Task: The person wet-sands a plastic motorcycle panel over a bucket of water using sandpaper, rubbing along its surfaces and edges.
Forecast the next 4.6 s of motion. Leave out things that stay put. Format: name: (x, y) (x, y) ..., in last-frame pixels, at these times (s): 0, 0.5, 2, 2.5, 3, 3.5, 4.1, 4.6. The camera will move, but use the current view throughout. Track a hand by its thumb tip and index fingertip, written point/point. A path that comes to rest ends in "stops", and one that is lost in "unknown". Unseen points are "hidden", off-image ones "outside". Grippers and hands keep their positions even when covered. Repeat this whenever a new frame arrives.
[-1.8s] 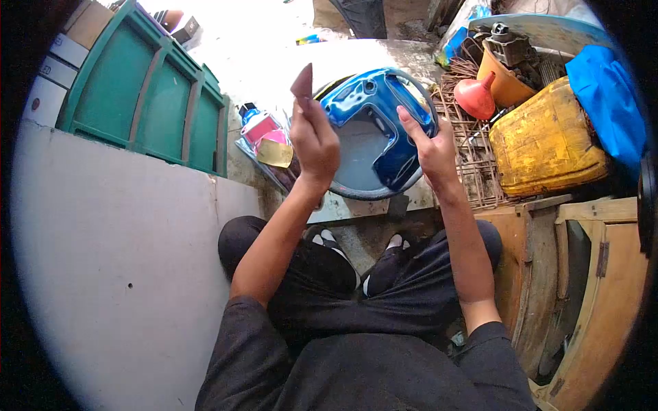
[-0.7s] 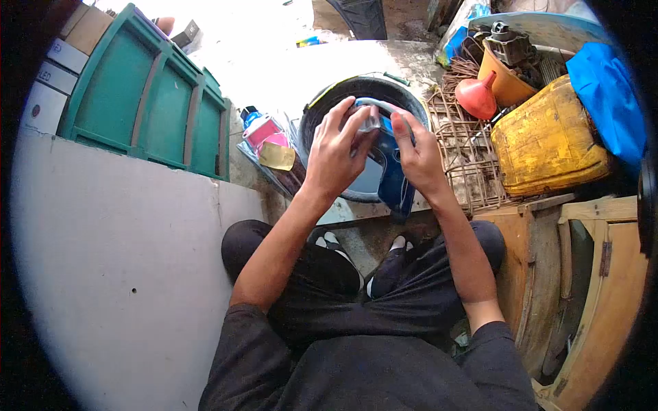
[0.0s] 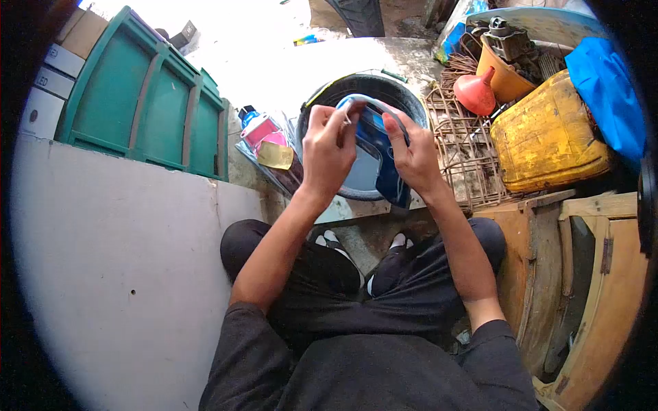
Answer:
blue plastic motorcycle panel: (378, 137) (372, 138) (377, 141) (376, 147) (379, 149) (385, 146) (383, 150) (386, 144)
folded brown sandpaper: (353, 112) (350, 112) (355, 120) (362, 125) stops
left hand: (356, 121)/(355, 107) (344, 126)/(351, 105) (351, 136)/(359, 111) (356, 140)/(363, 110) (353, 140)/(364, 113) (365, 141)/(367, 115) (363, 139)/(372, 113) (355, 141)/(368, 114)

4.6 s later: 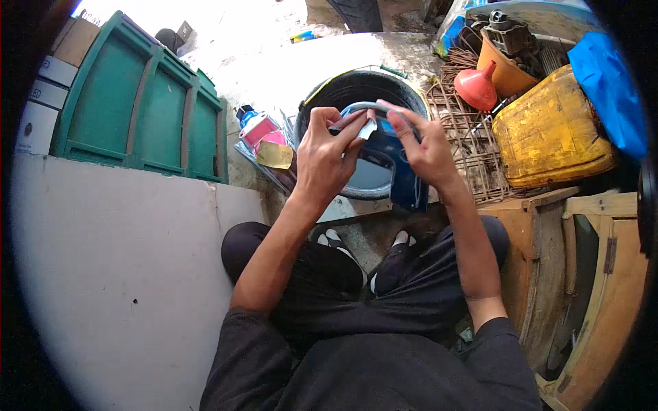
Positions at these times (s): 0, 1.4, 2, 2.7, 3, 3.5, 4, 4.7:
blue plastic motorcycle panel: (387, 144) (392, 130) (387, 130) (385, 119) (379, 108) (372, 113) (365, 117) (360, 121)
folded brown sandpaper: (367, 126) (381, 139) (367, 119) (319, 100) (296, 97) (320, 93) (320, 92) (303, 90)
left hand: (355, 141)/(367, 113) (380, 151)/(386, 120) (370, 133)/(361, 98) (326, 102)/(326, 109) (304, 97)/(309, 107) (339, 107)/(319, 81) (330, 105)/(320, 87) (326, 104)/(318, 87)
right hand: (389, 120)/(381, 105) (415, 96)/(391, 94) (413, 101)/(391, 98) (398, 113)/(393, 97) (404, 108)/(370, 105) (401, 109)/(379, 112) (395, 116)/(373, 118) (389, 125)/(367, 127)

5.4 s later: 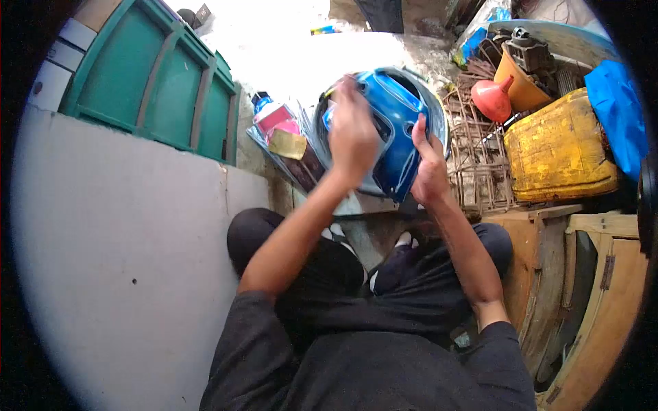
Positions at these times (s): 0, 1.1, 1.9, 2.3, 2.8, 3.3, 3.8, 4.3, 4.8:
blue plastic motorcycle panel: (390, 115) (394, 117) (385, 126) (397, 119) (393, 112) (400, 113) (395, 117) (390, 119) (405, 110)
folded brown sandpaper: (349, 87) (381, 88) (346, 87) (383, 104) (408, 125) (397, 116) (374, 98) (346, 85) (388, 97)
left hand: (362, 95)/(349, 76) (391, 113)/(379, 78) (378, 124)/(367, 93) (391, 131)/(383, 94) (407, 152)/(402, 113) (401, 145)/(397, 107) (385, 125)/(379, 96) (369, 113)/(356, 87) (395, 131)/(392, 92)
right hand: (423, 114)/(398, 115) (420, 109)/(394, 111) (416, 115)/(388, 126) (440, 108)/(408, 122) (445, 106)/(407, 118) (440, 105)/(409, 126) (434, 107)/(404, 119) (425, 113)/(396, 127) (440, 102)/(404, 114)

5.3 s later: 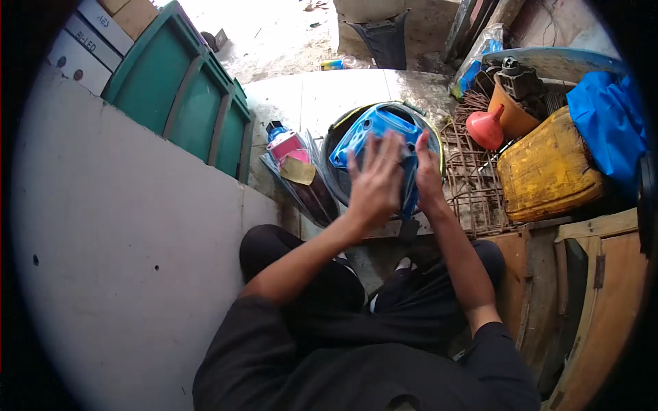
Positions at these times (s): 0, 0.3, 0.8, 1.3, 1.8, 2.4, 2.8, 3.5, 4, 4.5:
blue plastic motorcycle panel: (391, 136) (397, 138) (412, 139) (401, 147) (395, 148) (398, 150) (409, 143) (389, 159) (385, 165) (392, 158)
folded brown sandpaper: (394, 144) (376, 135) (343, 122) (359, 115) (366, 121) (348, 128) (367, 131) (330, 113) (322, 106) (339, 106)
left hand: (397, 171)/(396, 138) (384, 156)/(375, 126) (351, 132)/(348, 123) (362, 128)/(358, 117) (371, 138)/(364, 119) (361, 136)/(359, 137) (372, 146)/(365, 128) (325, 115)/(336, 114) (327, 109)/(334, 107) (349, 119)/(337, 97)
right hand: (424, 131)/(395, 139) (428, 132)/(403, 140) (451, 131)/(421, 136) (432, 139)/(414, 162) (426, 141)/(405, 161) (436, 141)/(410, 145) (444, 138)/(416, 136) (409, 147)/(398, 144) (409, 146)/(392, 154) (423, 138)/(411, 135)

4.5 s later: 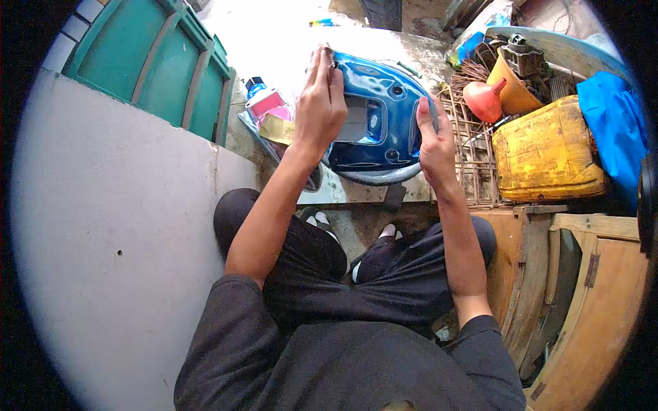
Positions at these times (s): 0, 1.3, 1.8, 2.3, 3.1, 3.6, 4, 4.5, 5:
blue plastic motorcycle panel: (387, 118) (383, 110) (371, 127) (375, 118) (377, 111) (386, 111) (377, 117) (388, 110) (385, 117)
folded brown sandpaper: (327, 57) (385, 85) (338, 74) (329, 55) (365, 73) (375, 86) (346, 65) (393, 90) (364, 90)
left hand: (339, 72)/(326, 48) (388, 111)/(389, 78) (353, 87)/(346, 63) (335, 71)/(334, 48) (366, 99)/(365, 68) (370, 114)/(378, 80) (363, 94)/(358, 66) (391, 119)/(389, 86) (371, 113)/(364, 81)
right hand: (425, 100)/(409, 95) (400, 106)/(388, 103) (392, 114)/(380, 113) (392, 116)/(383, 109) (387, 116)/(379, 110) (393, 114)/(384, 110) (390, 115)/(382, 107) (398, 111)/(388, 101) (396, 111)/(385, 110)

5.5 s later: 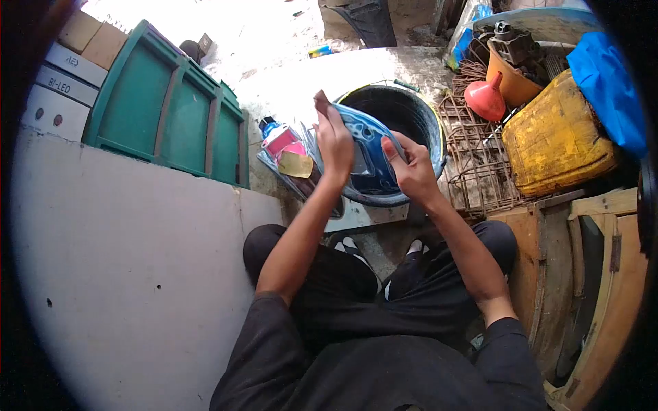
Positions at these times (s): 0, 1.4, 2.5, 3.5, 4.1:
blue plastic motorcycle panel: (370, 149) (385, 143) (393, 143) (354, 136) (344, 137)
folded brown sandpaper: (322, 103) (298, 93) (362, 102) (311, 86) (321, 95)
left hand: (347, 122)/(346, 114) (299, 94)/(315, 91) (373, 119)/(366, 92) (319, 101)/(332, 88) (330, 111)/(351, 107)
right hand: (383, 142)/(373, 140) (407, 120)/(392, 123) (415, 115)/(398, 121) (368, 160)/(361, 133) (374, 185)/(350, 138)

